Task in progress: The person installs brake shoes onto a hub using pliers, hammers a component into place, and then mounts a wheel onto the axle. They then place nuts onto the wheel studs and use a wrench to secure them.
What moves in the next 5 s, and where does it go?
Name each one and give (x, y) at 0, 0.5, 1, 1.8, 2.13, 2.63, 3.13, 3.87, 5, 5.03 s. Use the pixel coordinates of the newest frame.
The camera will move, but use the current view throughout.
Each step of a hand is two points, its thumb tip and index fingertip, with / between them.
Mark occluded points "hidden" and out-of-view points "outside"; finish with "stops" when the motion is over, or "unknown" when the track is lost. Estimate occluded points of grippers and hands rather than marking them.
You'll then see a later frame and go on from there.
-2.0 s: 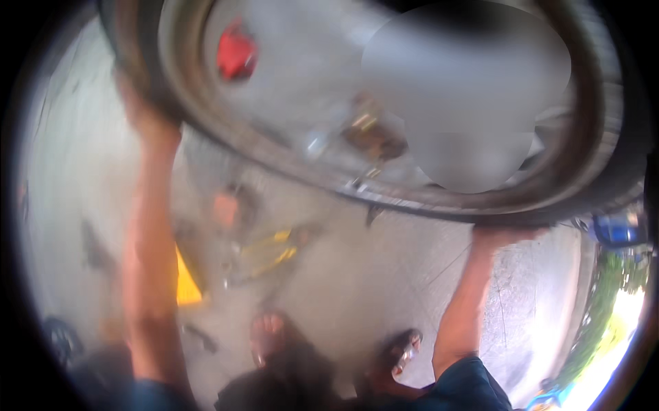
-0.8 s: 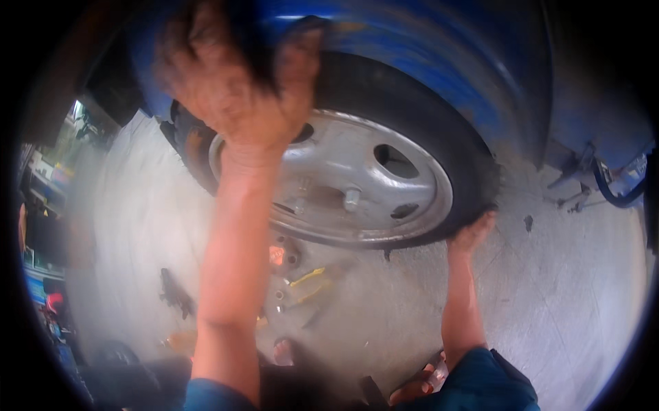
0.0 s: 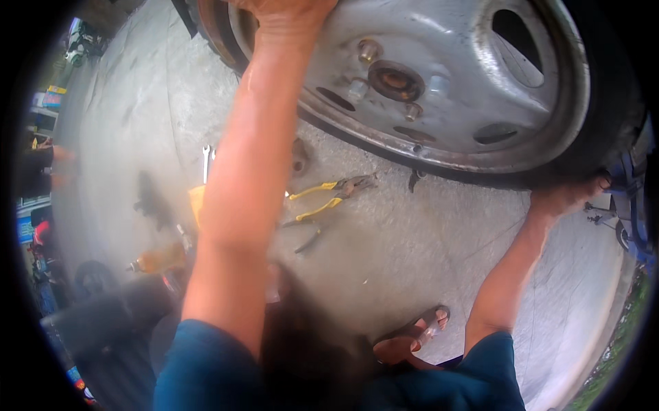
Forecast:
silver wheel with black tire: (412, 77) (419, 64) (398, 62) (342, 42) (426, 79) stops
right hand: (593, 176)/(597, 162) (541, 186)/(557, 173) (510, 173)/(535, 191) (575, 218)/(566, 215) (585, 207)/(578, 199) (590, 202)/(581, 197) (590, 205)/(583, 200) (591, 204)/(584, 199) (586, 217)/(587, 212) (587, 218)/(588, 213)

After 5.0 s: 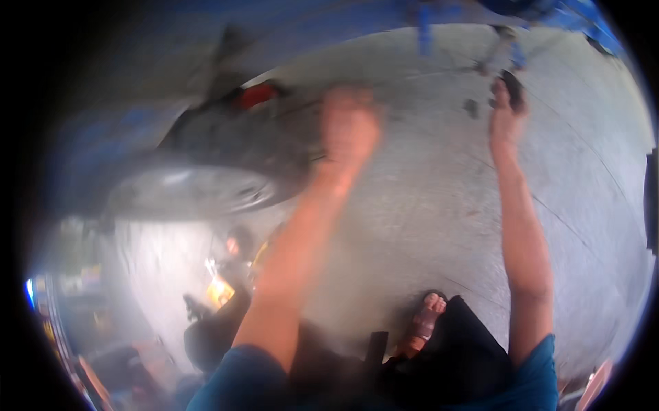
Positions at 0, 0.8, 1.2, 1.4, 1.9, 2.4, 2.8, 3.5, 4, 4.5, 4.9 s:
silver wheel with black tire: (194, 185) (198, 200) (183, 201) (171, 212) (163, 198) (205, 159) (192, 177) (183, 195) (193, 203) (189, 193) (189, 193)
left hand: (380, 113)/(370, 106) (243, 282)/(248, 276) (159, 214)/(167, 203) (159, 215)/(168, 201) (154, 202)/(159, 191) (172, 215)/(190, 199) (158, 210)/(166, 197) (184, 205)/(188, 198) (195, 207)/(196, 201) (259, 260)/(258, 255) (252, 265)/(251, 259)
right hand: (496, 84)/(499, 75) (321, 105)/(342, 85) (222, 132)/(297, 66) (253, 110)/(313, 59) (291, 79)/(318, 51) (350, 147)/(353, 136) (335, 131)/(345, 107) (334, 109)/(335, 68) (349, 104)/(362, 75) (331, 216)/(338, 204) (344, 164)/(350, 144)

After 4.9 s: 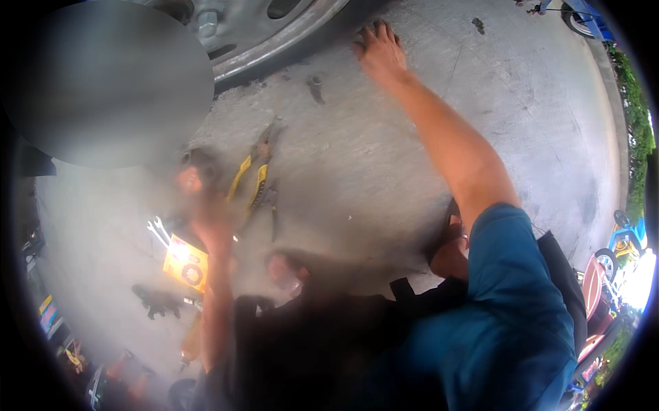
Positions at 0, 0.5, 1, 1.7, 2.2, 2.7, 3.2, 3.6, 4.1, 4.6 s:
yellow-handled pliers: (254, 167) (254, 167) (254, 167) (254, 167) (254, 167) (254, 167) (254, 167) (254, 167) (254, 166) (245, 144)
large combination wrench: (355, 46) (291, 85) (300, 116) stops
left hand: (221, 196)/(216, 189) (223, 197)/(220, 189) (225, 196)/(219, 189) (218, 113)/(193, 100) (172, 33)/(158, 36) (171, 22)/(166, 37) (199, 40)/(177, 44) (267, 225)/(247, 211) (257, 188)/(237, 173) (266, 156)/(230, 157)
right hand: (357, 42)/(365, 22) (307, 94)/(307, 73) (484, 120)/(486, 108) (207, 78)/(207, 79) outside outside outside (306, 116)/(303, 95) (283, 139)/(270, 135) (267, 109)/(246, 92)

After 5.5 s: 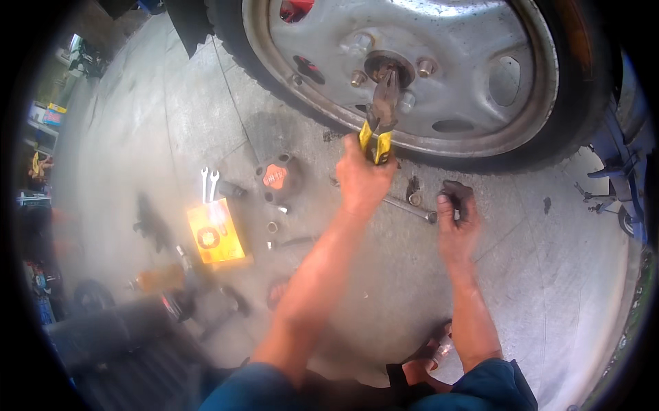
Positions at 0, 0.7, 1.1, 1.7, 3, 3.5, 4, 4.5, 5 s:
yellow-handled pliers: (380, 125) (306, 248) (311, 212) (357, 197) (347, 205) (413, 157) (423, 155) (418, 139) (305, 228)
large combination wrench: (393, 200) (379, 198) (417, 208) (445, 121) (451, 118) (459, 125) (460, 125) (462, 123) (445, 233)
left hand: (387, 155)/(356, 141) (282, 253)/(272, 229) (345, 222)/(326, 198) (381, 206)/(367, 192) (391, 206)/(368, 187) (417, 192)/(404, 167) (428, 202)/(412, 176) (425, 192)/(417, 176) (293, 242)/(282, 221)
right hand: (443, 199)/(448, 189) (417, 220)/(418, 208) (463, 248)/(468, 247) (497, 179)/(507, 174) (515, 183)/(516, 176) (521, 183)/(522, 178) (520, 182)/(526, 188) (514, 178)/(522, 180) (478, 250)/(479, 248)

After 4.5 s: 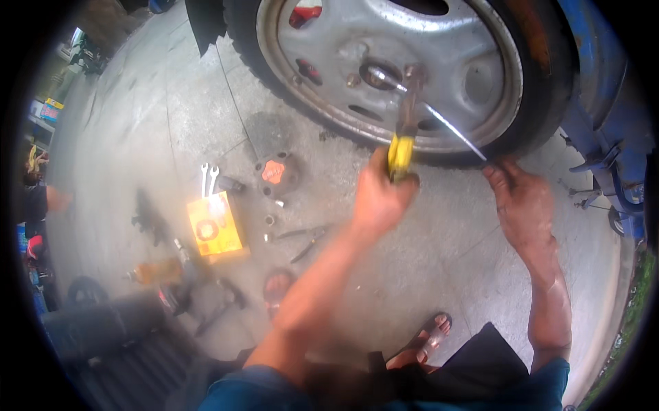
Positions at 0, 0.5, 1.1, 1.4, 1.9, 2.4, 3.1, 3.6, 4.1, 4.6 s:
yellow-handled pliers: (404, 134) (303, 223) (250, 257) stops
large combination wrench: (435, 113) (431, 220) (425, 239) (429, 243) (414, 242) stops
thin metal washer: hidden hidden (380, 286) (377, 268) (376, 78) hidden hidden hidden hidden hidden
chrome lug nut: (279, 203) (279, 203) (279, 203) (279, 203) (279, 203) (279, 203) hidden hidden hidden (396, 133)
chrome lug nut: (267, 237) (267, 237) (267, 237) (267, 237) (267, 237) hidden hidden (263, 217) (325, 97) (346, 88)
left hand: (411, 182)/(404, 168) (289, 235)/(279, 215) (372, 306)/(380, 294) (382, 274)/(379, 262) (391, 89)/(371, 76) (272, 234)/(271, 224) (268, 255)/(267, 242) (262, 227)/(264, 216) (334, 110)/(333, 104) (357, 92)/(351, 89)
right hand: (490, 165)/(498, 169) (464, 241)/(465, 240) (460, 251)/(465, 246) (461, 249)/(466, 234) (456, 253)/(457, 238) (402, 264)/(395, 257) (293, 218)/(287, 205) (292, 215)/(300, 204) (288, 229)/(288, 219) (404, 134)/(397, 129)

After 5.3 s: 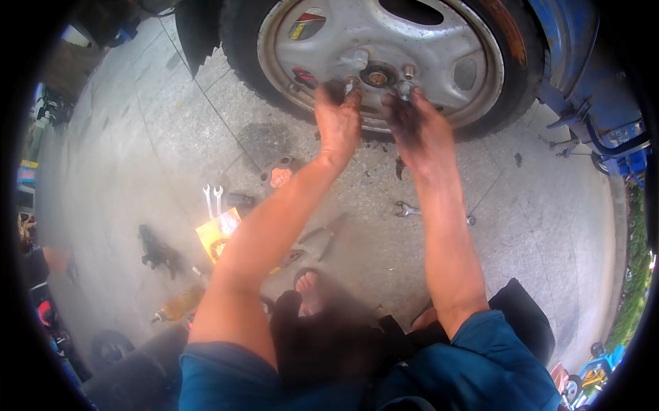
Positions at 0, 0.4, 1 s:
chrome lug nut: (406, 89) (415, 98) (409, 80)
right hand: (419, 90)/(406, 88) (430, 96)/(418, 96) (420, 85)/(407, 79)

